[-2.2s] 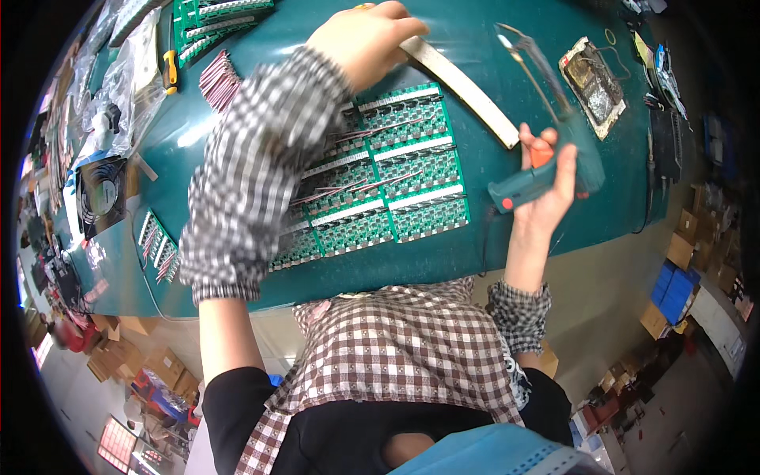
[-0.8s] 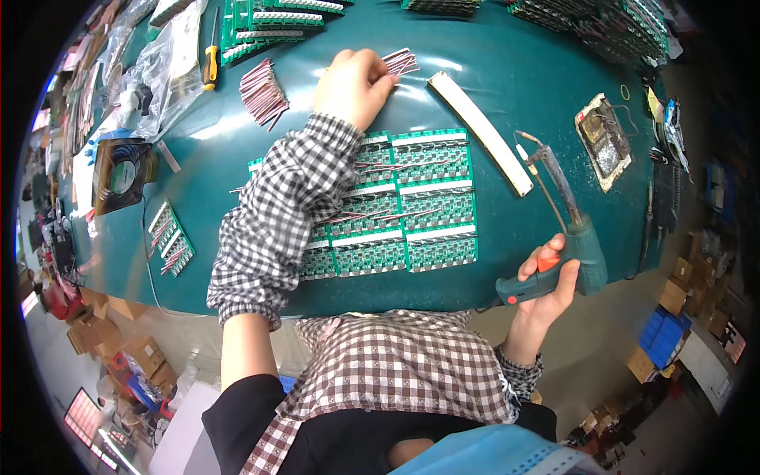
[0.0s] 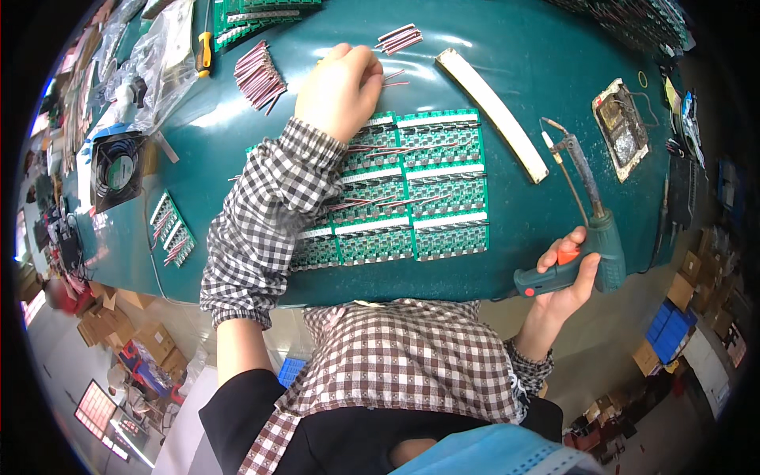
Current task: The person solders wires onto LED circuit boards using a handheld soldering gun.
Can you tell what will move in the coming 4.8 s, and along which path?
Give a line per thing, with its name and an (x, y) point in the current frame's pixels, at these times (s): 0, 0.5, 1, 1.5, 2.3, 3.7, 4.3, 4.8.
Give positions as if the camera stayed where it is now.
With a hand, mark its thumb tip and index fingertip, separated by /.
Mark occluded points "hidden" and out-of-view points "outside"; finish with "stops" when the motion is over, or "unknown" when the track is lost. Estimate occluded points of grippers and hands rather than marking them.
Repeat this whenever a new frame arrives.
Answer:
green soldering gun: (603, 233) (605, 242) (556, 214) (599, 238) (583, 265) (572, 268) stops
short red and white wire: (389, 76) (436, 147) (484, 239) (432, 204) (439, 195) (428, 210) hidden hidden
left hand: (378, 78)/(370, 72) (392, 101)/(382, 94) (460, 247)/(478, 242) (442, 207)/(445, 200) (447, 196)/(443, 192) (433, 214)/(433, 206) (429, 232)/(440, 217) (420, 225)/(430, 215)
right hand: (597, 258)/(575, 233) (600, 267)/(576, 240) (497, 240)/(526, 210) (584, 265)/(573, 228) (572, 291)/(564, 256) (561, 293)/(553, 264) stops

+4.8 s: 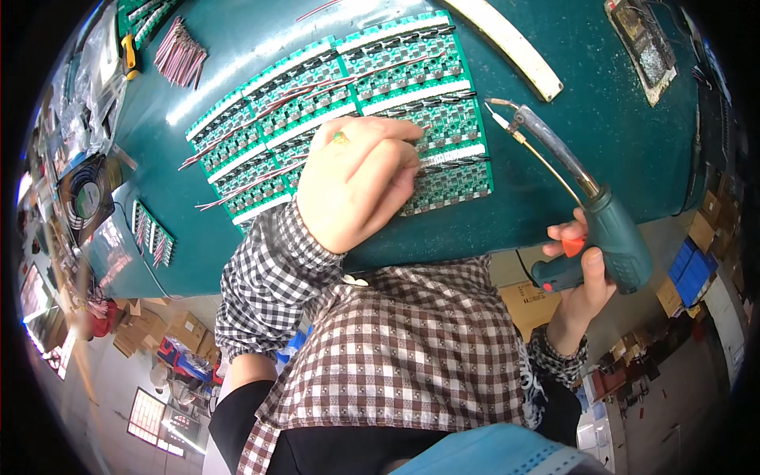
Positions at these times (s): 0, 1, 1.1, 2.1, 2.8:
left hand: (401, 173)/(409, 159) (409, 169)/(424, 153) (411, 168)/(425, 154) (430, 124)/(426, 121) (426, 129)/(420, 128)

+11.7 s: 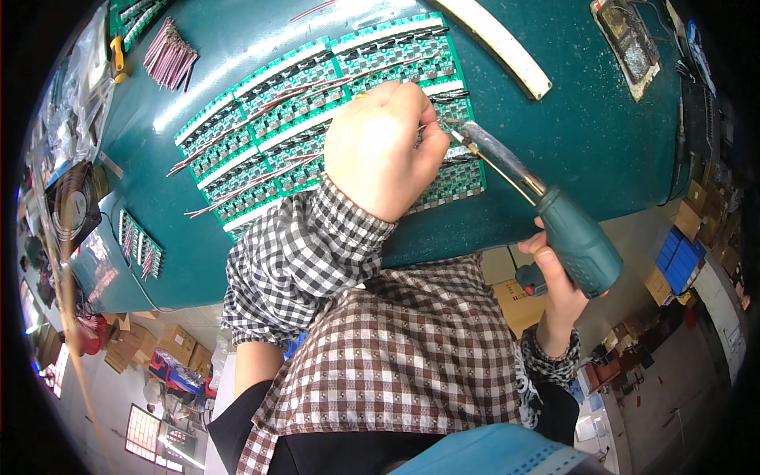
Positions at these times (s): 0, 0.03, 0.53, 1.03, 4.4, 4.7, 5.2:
green soldering gun: (560, 215) (562, 215) (572, 219) (568, 220) (569, 219) (594, 209) (600, 192)
right hand: (537, 250)/(541, 223) (538, 250)/(542, 223) (549, 254)/(550, 219) (545, 253)/(546, 219) (544, 250)/(547, 218) (584, 237)/(566, 206) (596, 220)/(569, 193)

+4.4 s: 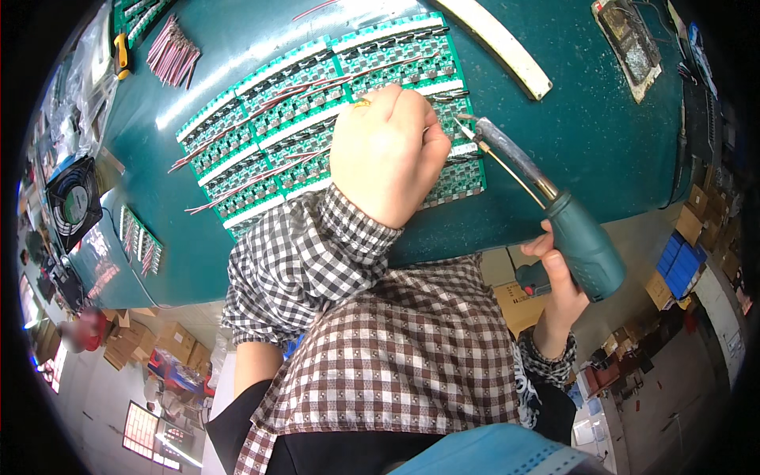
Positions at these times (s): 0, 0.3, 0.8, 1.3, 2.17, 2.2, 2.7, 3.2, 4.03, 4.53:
green soldering gun: (570, 221) (596, 211) (602, 194) (601, 181) (606, 178) (606, 178) (615, 179) (619, 182) (621, 205) (616, 202)
short red and white wire: (425, 131) (422, 131) (413, 134) (410, 135) (412, 136) (412, 136) (405, 133) (405, 133) (405, 133) hidden
short red and white wire: (316, 8) (316, 8) (316, 8) (316, 8) (316, 8) (316, 8) (316, 8) (327, 10) (416, 115) hidden
left hand: (426, 127)/(424, 124) (423, 128)/(420, 125) (418, 135)/(416, 130) (413, 172)/(434, 133) (415, 175)/(440, 136) (416, 177)/(439, 136) (316, 123)/(322, 77) (315, 12)/(299, 8) (400, 120)/(399, 111) (424, 123)/(416, 118)
right hand: (545, 251)/(548, 219) (585, 238)/(567, 207) (598, 222)/(571, 194) (603, 205)/(568, 182) (609, 202)/(576, 179) (609, 201)/(576, 178) (618, 206)/(585, 182) (624, 209)/(590, 183) (625, 235)/(590, 203) (620, 237)/(584, 203)

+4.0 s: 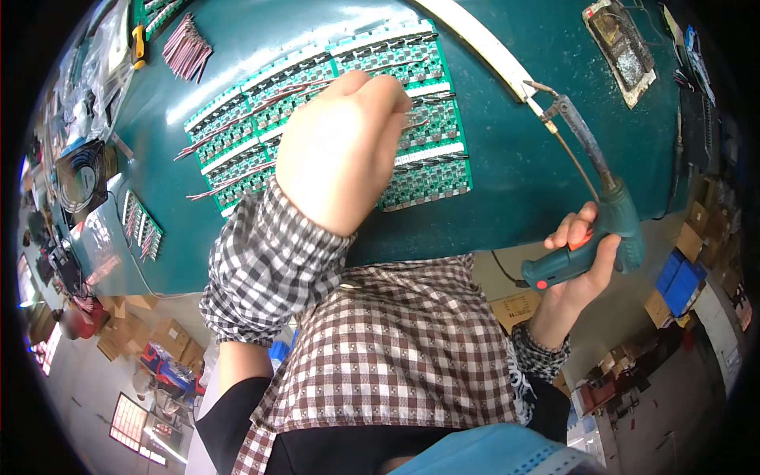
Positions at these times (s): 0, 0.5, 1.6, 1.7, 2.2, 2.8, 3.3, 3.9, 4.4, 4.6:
green soldering gun: (616, 208) (610, 205) (583, 223) (580, 224) (568, 225) (565, 227) (560, 227) stops
short red and white wire: (411, 114) hidden hidden hidden hidden hidden (436, 116) stops
left hand: (395, 119)/(395, 111) (419, 124)/(412, 119) (432, 121)/(423, 117) stops
right hand: (620, 238)/(585, 207) (615, 240)/(579, 207) (559, 258)/(558, 227) (555, 258)/(557, 229) (529, 263)/(545, 233) (520, 264)/(558, 222) (516, 264)/(559, 221) (515, 265)/(555, 220) stops

